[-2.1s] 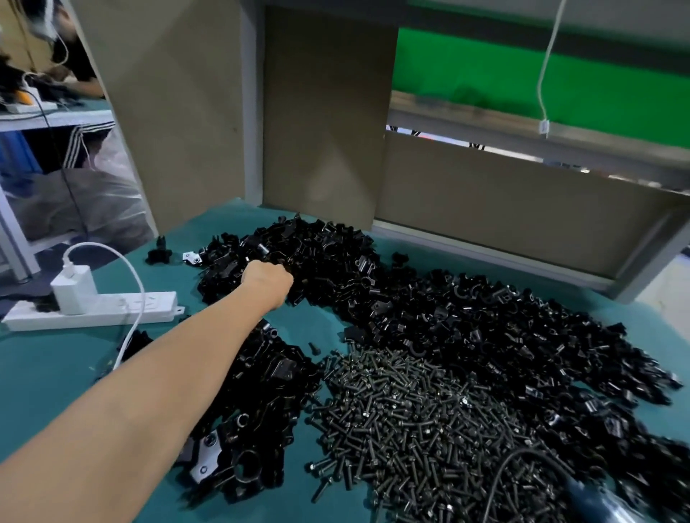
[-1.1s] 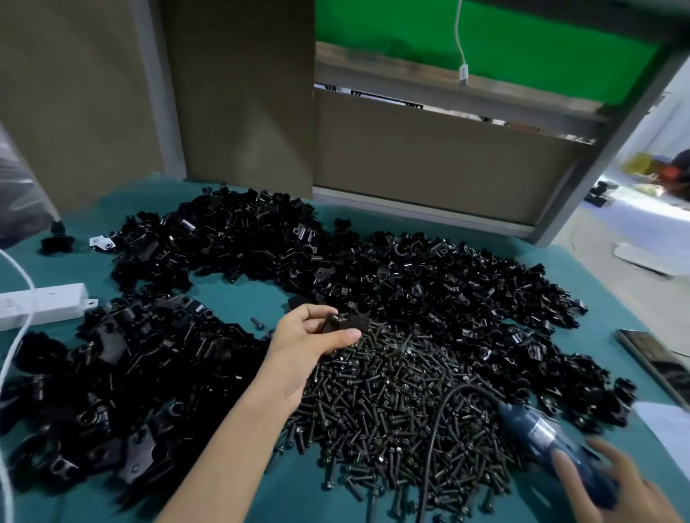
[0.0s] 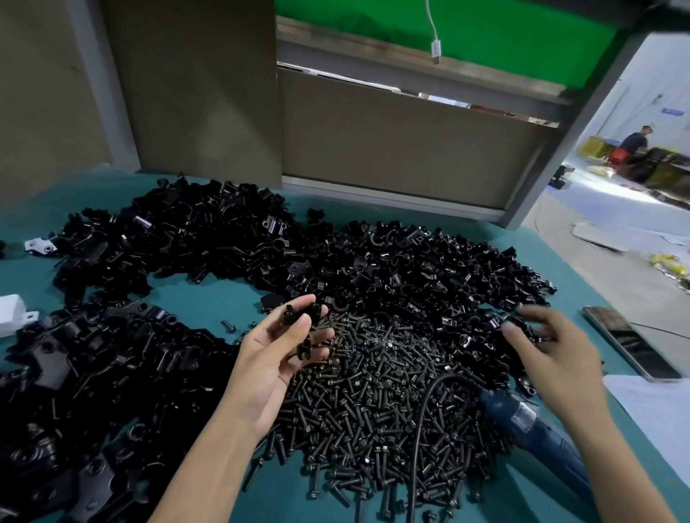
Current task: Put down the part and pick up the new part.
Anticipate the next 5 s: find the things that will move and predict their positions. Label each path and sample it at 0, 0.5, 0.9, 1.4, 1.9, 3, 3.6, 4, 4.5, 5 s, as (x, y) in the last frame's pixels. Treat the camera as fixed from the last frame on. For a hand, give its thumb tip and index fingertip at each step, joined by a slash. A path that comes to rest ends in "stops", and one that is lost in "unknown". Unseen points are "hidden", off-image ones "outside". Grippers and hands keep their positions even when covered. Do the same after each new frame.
black clamp bracket: (305, 325) (307, 331) (311, 334) (312, 335) (319, 339) (330, 345) (319, 337) (329, 331) (319, 335) (319, 336)
black curved clamp cap: hidden (421, 235) (428, 244) (426, 239) (352, 325) (390, 314) (333, 323) (339, 314) (329, 317) (328, 316)
left hand: (304, 319)/(315, 297) (311, 328)/(315, 314) (316, 331)/(319, 317) (319, 335)/(318, 321) (333, 336)/(333, 327) (339, 335)/(340, 321) (328, 332)/(333, 309) (335, 336)/(328, 314) (326, 336)/(325, 312) (321, 332)/(327, 317)
right hand: (501, 325)/(511, 312) (422, 245)/(421, 218) (420, 259)/(420, 242) (420, 240)/(424, 228) (368, 320)/(339, 317) (381, 318)/(389, 291) (346, 330)/(341, 314) (347, 330)/(351, 308) (332, 342)/(338, 313) (331, 346)/(338, 316)

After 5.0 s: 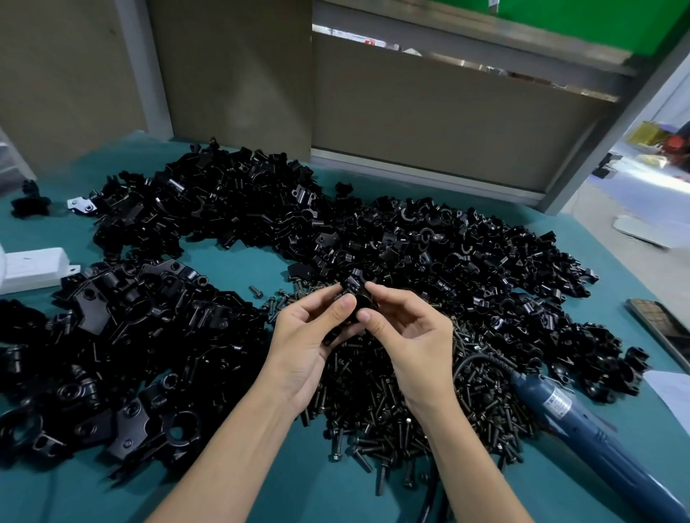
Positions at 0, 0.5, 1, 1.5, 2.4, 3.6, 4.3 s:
black clamp bracket: (348, 304) (339, 295) (348, 299) (351, 299) (321, 298) (345, 299) (347, 301)
black curved clamp cap: (356, 287) (348, 283) (353, 288) (351, 285) (396, 329) (352, 285) (353, 286)
dark metal bolt: hidden (442, 292) (406, 274) (352, 283) hidden hidden hidden
left hand: (352, 299)/(357, 286) (327, 285)/(339, 274) (343, 294)/(345, 285) (350, 297)/(353, 281) (319, 284)/(327, 273) (341, 287)/(360, 276) (340, 288)/(354, 273)
right hand: (361, 315)/(369, 285) (444, 292)/(436, 286) (416, 273)/(406, 267) (370, 280)/(352, 271) (435, 308)/(421, 299) (362, 296)/(356, 274) (356, 304)/(358, 278)

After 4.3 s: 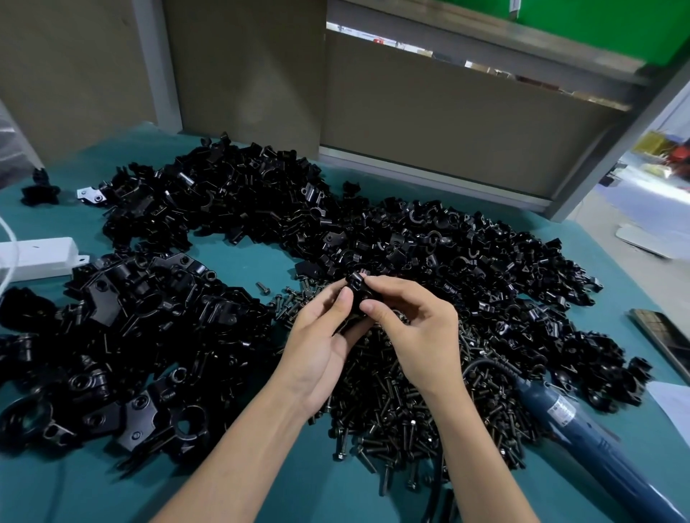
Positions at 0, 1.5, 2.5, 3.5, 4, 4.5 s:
black clamp bracket: (355, 301) (370, 318) (372, 319) (304, 279) (334, 289) (355, 300)
black curved clamp cap: (360, 286) (378, 313) (380, 315) (307, 265) (338, 278) (357, 285)
dark metal bolt: hidden hidden (317, 219) (367, 296) (394, 338) (367, 285)
left hand: (348, 287)/(362, 274) (373, 308)/(376, 307) (373, 310)/(376, 311) (297, 265)/(309, 267) (327, 278)/(339, 279) (354, 297)/(363, 288)
right hand: (363, 304)/(367, 279) (305, 267)/(282, 270) (320, 225)/(318, 220) (392, 350)/(403, 335) (387, 343)/(395, 336) (373, 290)/(372, 281)

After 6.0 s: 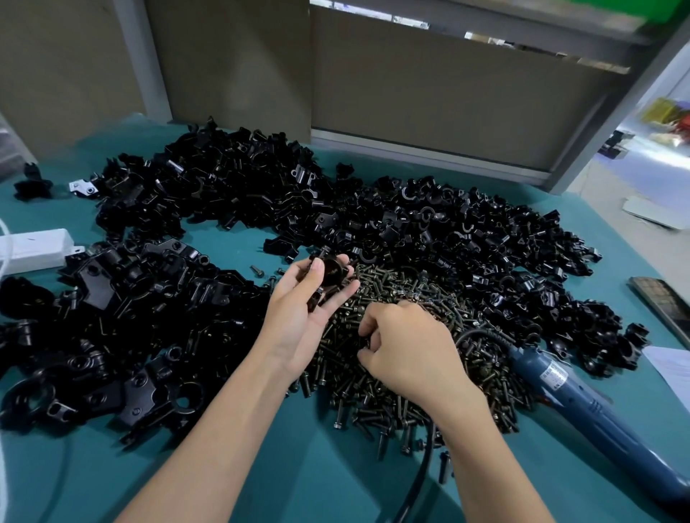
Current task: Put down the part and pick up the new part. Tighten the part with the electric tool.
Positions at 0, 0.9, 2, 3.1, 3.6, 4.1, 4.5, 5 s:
blue electric screwdriver: (597, 419) (597, 419) (597, 419) hidden (568, 163) (492, 148) (485, 157) (488, 147)
black clamp bracket: (328, 278) (332, 279) (360, 292) (333, 284) (335, 287) (340, 289) (345, 294) (352, 296)
black curved clamp cap: (332, 267) (337, 268) (364, 283) (337, 274) (338, 278) (342, 280) (348, 285) (354, 287)
dark metal bolt: hidden (359, 319) (380, 283) hidden hidden hidden hidden hidden
left hand: (318, 261)/(331, 257) (324, 264)/(336, 261) (354, 278)/(367, 275) (365, 291)/(350, 253) (365, 300)/(356, 262) (369, 306)/(360, 265) (370, 315)/(364, 274) (375, 315)/(366, 278)
right hand: (358, 342)/(355, 332) (352, 325)/(363, 316) (387, 285)/(381, 277) unknown

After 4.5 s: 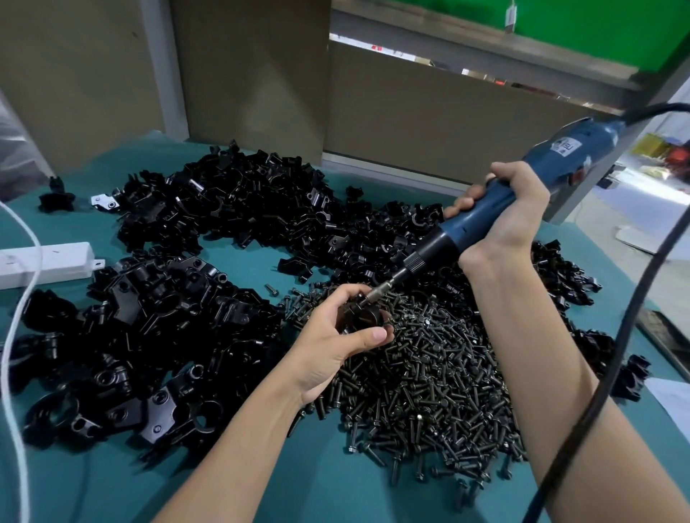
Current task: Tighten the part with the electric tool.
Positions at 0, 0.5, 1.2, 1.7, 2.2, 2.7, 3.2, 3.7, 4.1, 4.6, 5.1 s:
blue electric screwdriver: (507, 198) (511, 190) (504, 205) (506, 201) (507, 202) (498, 196) (494, 194) (498, 195) (528, 178) (578, 152) (546, 167)
black clamp bracket: (361, 317) (367, 319) (357, 314) (363, 321) (365, 323) (362, 320) (359, 319) (356, 317) (369, 320) (352, 307) (352, 310)
left hand: (386, 338)/(379, 298) (390, 338)/(381, 302) (379, 324)/(369, 298) (386, 336)/(378, 304) (389, 339)/(379, 307) (386, 336)/(372, 304) (385, 333)/(370, 302) (382, 325)/(366, 297) (397, 337)/(383, 304) (378, 320)/(367, 294) (385, 327)/(370, 297)
right hand: (479, 169)/(488, 184) (480, 165)/(486, 179) (476, 175)/(485, 191) (477, 176)/(487, 190) (476, 176)/(486, 191) (467, 173)/(476, 185) (462, 173)/(470, 184) (464, 170)/(473, 182) (485, 161)/(486, 156) (530, 142)/(522, 129) (495, 152)/(495, 152)

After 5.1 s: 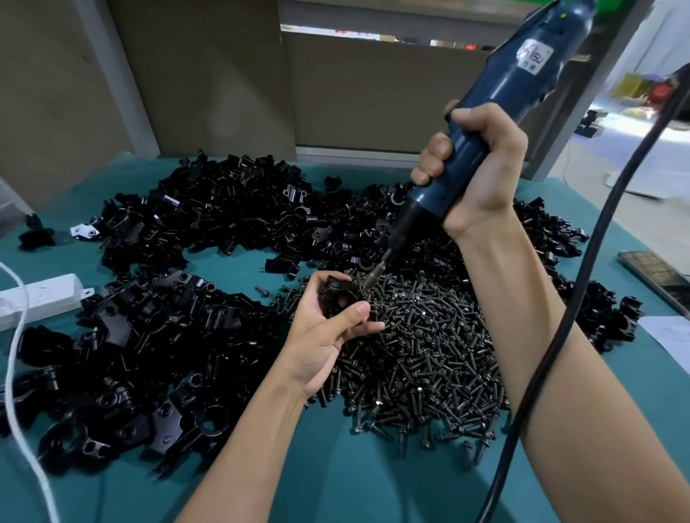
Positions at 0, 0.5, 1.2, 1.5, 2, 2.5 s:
blue electric screwdriver: (485, 129) (469, 136) (457, 143) (449, 142) stops
left hand: (371, 310)/(354, 283) (369, 313)/(351, 285) (364, 313)/(344, 286) (361, 311)/(342, 284) stops
right hand: (447, 121)/(448, 121) (435, 126)/(444, 136) (421, 132)/(432, 144) (416, 131)/(426, 142) (413, 133)/(424, 143) (410, 131)/(421, 142)

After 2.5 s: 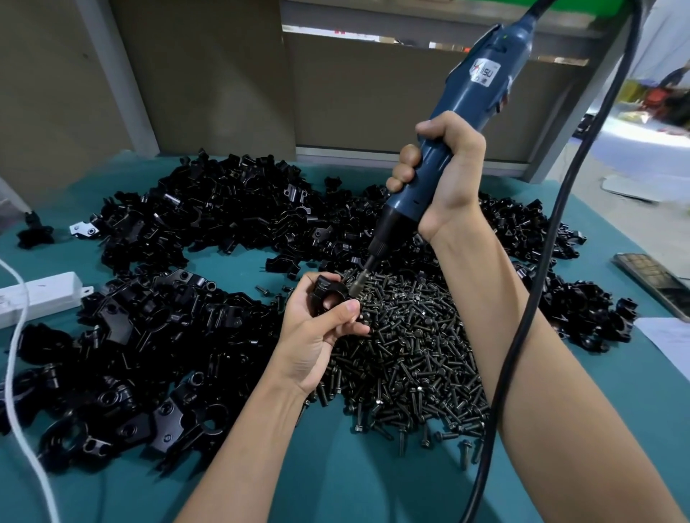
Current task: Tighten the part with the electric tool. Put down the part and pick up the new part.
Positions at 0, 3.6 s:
blue electric screwdriver: (446, 143) (572, 375)
left hand: (360, 309)/(341, 280) (337, 264)/(341, 248)
right hand: (412, 132)/(423, 143) (507, 359)/(540, 326)

